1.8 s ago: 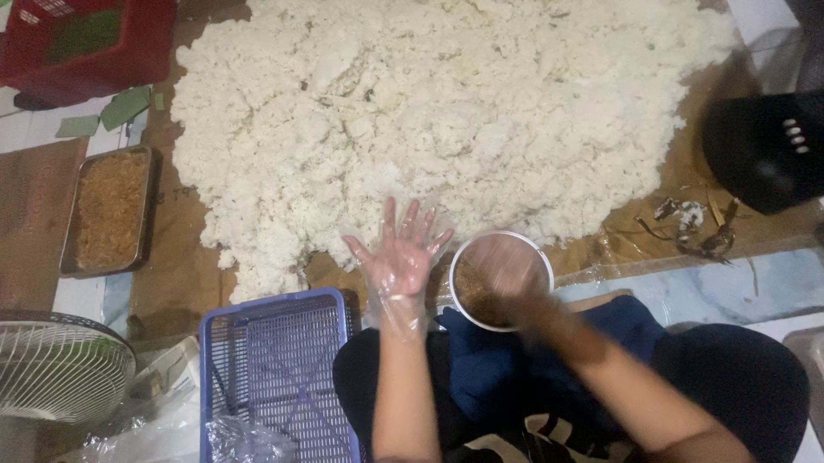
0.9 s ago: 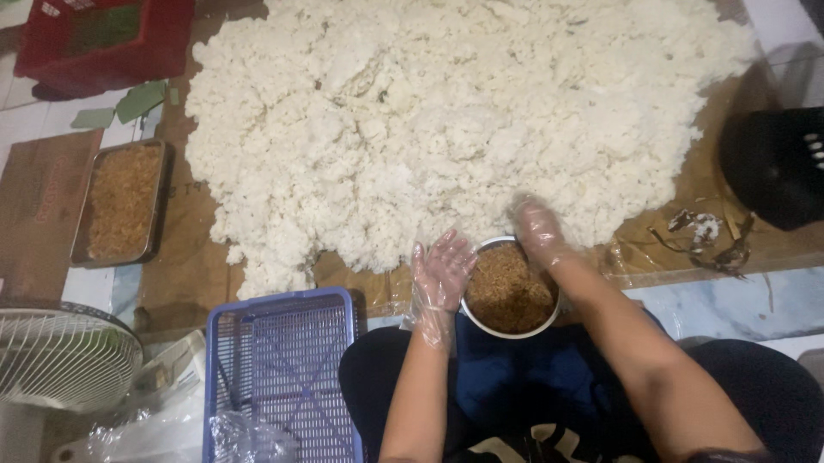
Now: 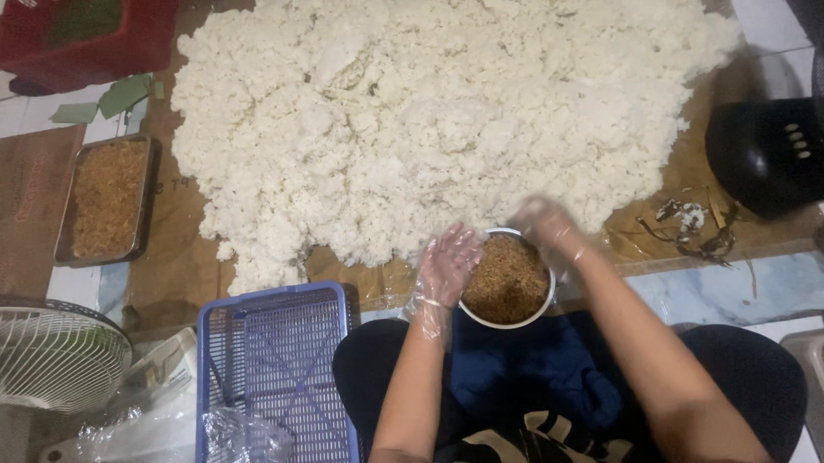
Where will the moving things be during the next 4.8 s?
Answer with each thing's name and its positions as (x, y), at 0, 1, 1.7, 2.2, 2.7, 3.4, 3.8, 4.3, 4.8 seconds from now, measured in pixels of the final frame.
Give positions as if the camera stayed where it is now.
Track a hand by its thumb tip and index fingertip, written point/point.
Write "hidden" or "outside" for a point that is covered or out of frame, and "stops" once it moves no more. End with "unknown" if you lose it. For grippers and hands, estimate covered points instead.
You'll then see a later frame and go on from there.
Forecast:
filled sticky rice roll: hidden (479, 258) (473, 264) (476, 262) (478, 252) (476, 255) (480, 257) (475, 272) (479, 241)
left hand: (433, 234)/(462, 224) (472, 244)/(470, 235) (480, 267)/(482, 237) (483, 264)/(483, 236) (473, 251)/(473, 233) (461, 243)/(481, 229) (470, 253)/(481, 235) (454, 241)/(472, 237) (461, 235)/(487, 240)
right hand: (518, 219)/(513, 224) (512, 273)/(512, 261) (476, 256)/(475, 250) (489, 251)/(485, 248) (525, 275)/(530, 273) (493, 260)/(489, 255) (490, 269)/(489, 250) (472, 270)/(470, 258) (486, 250)/(480, 227)

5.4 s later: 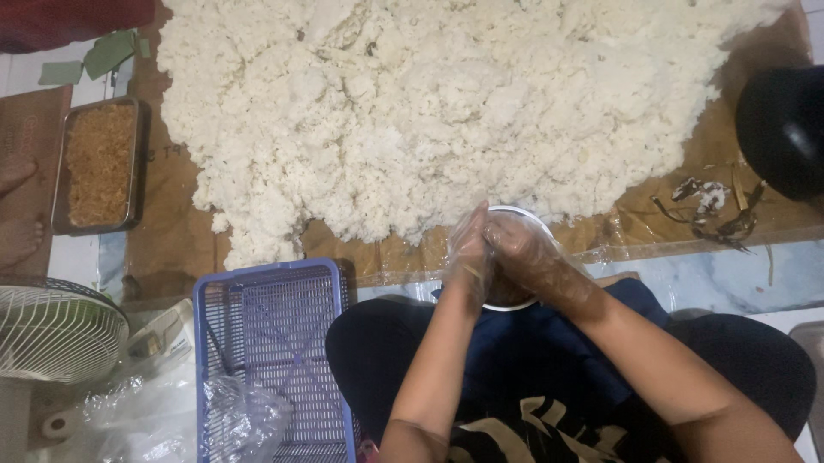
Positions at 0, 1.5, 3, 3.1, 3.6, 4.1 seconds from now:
clear plastic sheet: (242, 414) (242, 414) (260, 376) (266, 382) (274, 371) (199, 343)
filled sticky rice roll: (487, 244) (441, 231) hidden hidden hidden hidden
left hand: (482, 205)/(489, 205) (337, 290)/(324, 271) (220, 379)/(225, 397) (212, 391)/(225, 403) (252, 378)/(239, 366) outside
right hand: (490, 237)/(480, 227) (431, 229)/(426, 221) (288, 326)/(276, 327) (299, 312)/(306, 309) (284, 290)/(273, 294) (198, 237)/(190, 248)

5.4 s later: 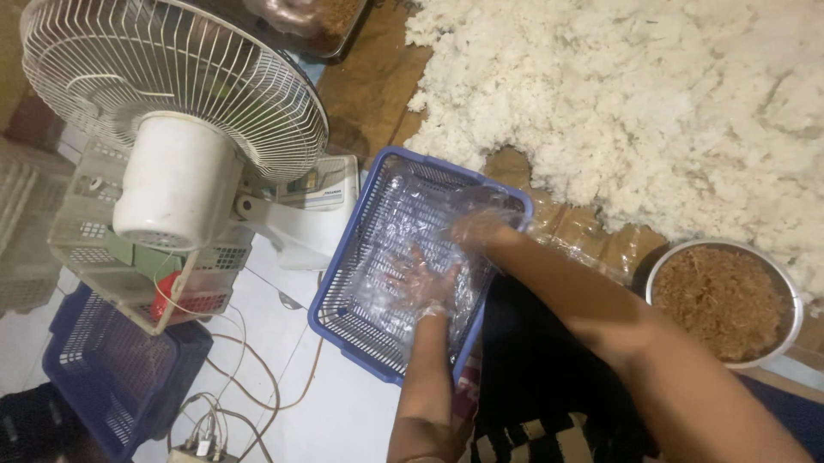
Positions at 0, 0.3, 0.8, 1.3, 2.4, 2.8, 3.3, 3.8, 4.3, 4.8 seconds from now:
left hand: (462, 260)/(410, 241) (451, 248)/(409, 236) (494, 250)/(478, 221) (497, 261)/(465, 220) (488, 211)/(488, 206) (544, 172)/(526, 157) (636, 242)/(612, 238) (629, 253)/(624, 241) (635, 236)/(614, 221) (654, 227)/(634, 210)
right hand: (467, 234)/(465, 223) (496, 207)/(502, 200) (490, 193)/(491, 194) (492, 225)/(496, 214) outside (791, 323)/(819, 300) (745, 285)/(752, 285) outside (785, 205)/(811, 182) (777, 277)/(774, 253)

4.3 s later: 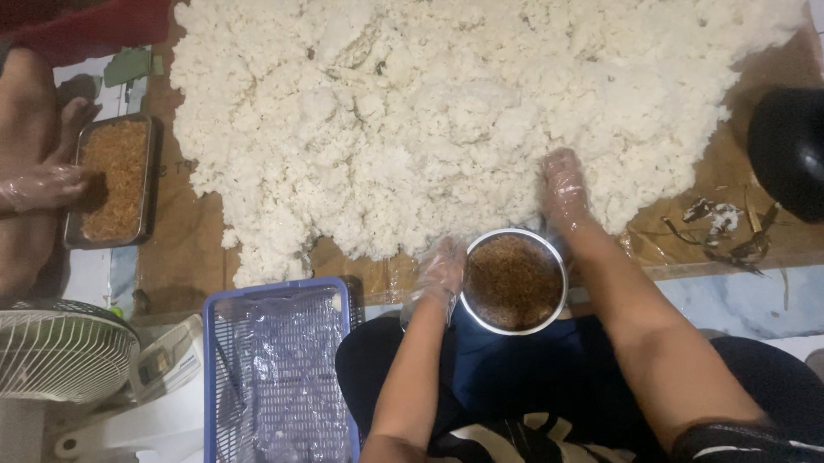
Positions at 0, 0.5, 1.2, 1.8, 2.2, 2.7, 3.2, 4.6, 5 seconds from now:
filled sticky rice roll: hidden hidden (484, 263) (495, 260) (501, 270) (483, 259) (490, 261) (496, 264) (508, 265)
left hand: (463, 245)/(448, 239) (458, 237)/(445, 228) (459, 241)/(483, 236) (487, 249)/(494, 235) (497, 251)/(497, 236) (472, 254)/(478, 243) (491, 257)/(487, 238) (478, 227)/(482, 231) (496, 232)/(507, 233)
right hand: (535, 170)/(538, 147) (570, 219)/(559, 201) (503, 257)/(504, 245) (521, 262)/(513, 255) (501, 257)/(496, 248) (518, 260)/(518, 256) (513, 257)/(515, 256) (503, 256)/(496, 246) (512, 257)/(505, 250)

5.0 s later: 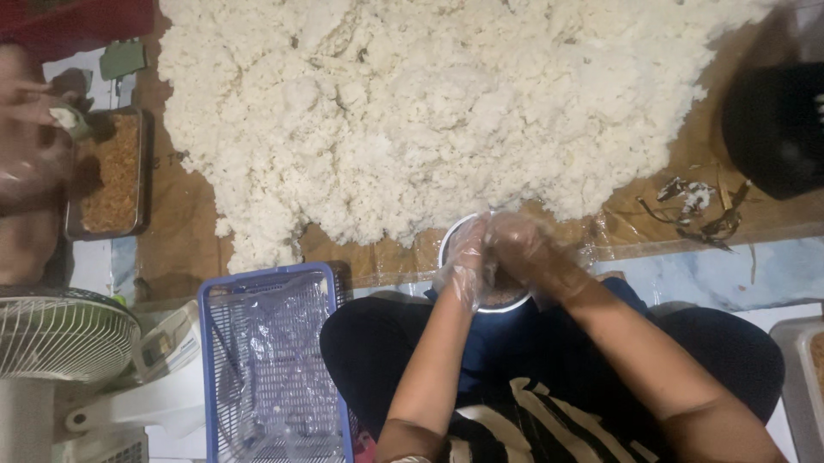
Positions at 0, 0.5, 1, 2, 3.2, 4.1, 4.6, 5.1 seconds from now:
filled sticky rice roll: (489, 247) (491, 248) (290, 287) (325, 304) stops
filled sticky rice roll: hidden hidden hidden hidden (463, 244) (480, 257) (475, 247) (487, 251)
left hand: (479, 215)/(491, 216) (494, 237)/(496, 213) (305, 273)/(294, 267) (373, 216)/(376, 215) (454, 239)/(450, 230) (477, 258)/(486, 232) (465, 228)/(472, 220) (498, 244)/(487, 218)
right hand: (491, 239)/(484, 232) (492, 246)/(488, 240) (597, 209)/(610, 203) (573, 156)/(576, 160) (502, 253)/(496, 247) (476, 241)/(478, 242) (487, 244)/(475, 233) (481, 233)/(476, 226)

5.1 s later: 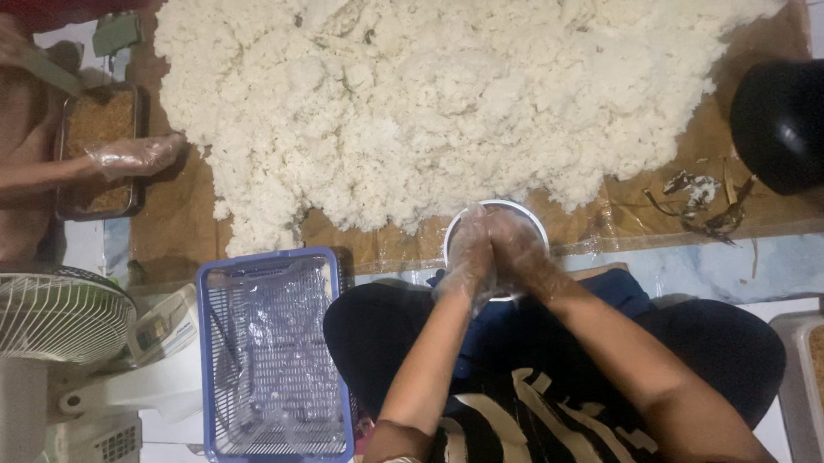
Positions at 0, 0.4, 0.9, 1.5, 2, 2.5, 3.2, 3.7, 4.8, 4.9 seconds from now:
filled sticky rice roll: (491, 240) (479, 225) (483, 238) (485, 233) (350, 242) (331, 312) hidden hidden hidden hidden
lump of white sticky rice: hidden hidden hidden hidden hidden hidden hidden (470, 240) (494, 226) (490, 217)
left hand: (502, 233)/(491, 207) (466, 205)/(499, 208) (481, 200)/(488, 203) (482, 202)/(501, 216) (342, 227)/(361, 221) (342, 299)/(338, 315) (460, 195)/(462, 196) (452, 205)/(489, 201) (480, 214)/(490, 209) (475, 201)/(489, 196)
right hand: (486, 222)/(481, 215) (486, 220)/(474, 218) (482, 230)/(475, 229) (488, 232)/(478, 229) (594, 177)/(606, 158) (582, 173)/(600, 175) (579, 155)/(579, 154) (456, 252)/(454, 248) (511, 196)/(509, 194) (512, 178)/(514, 176)

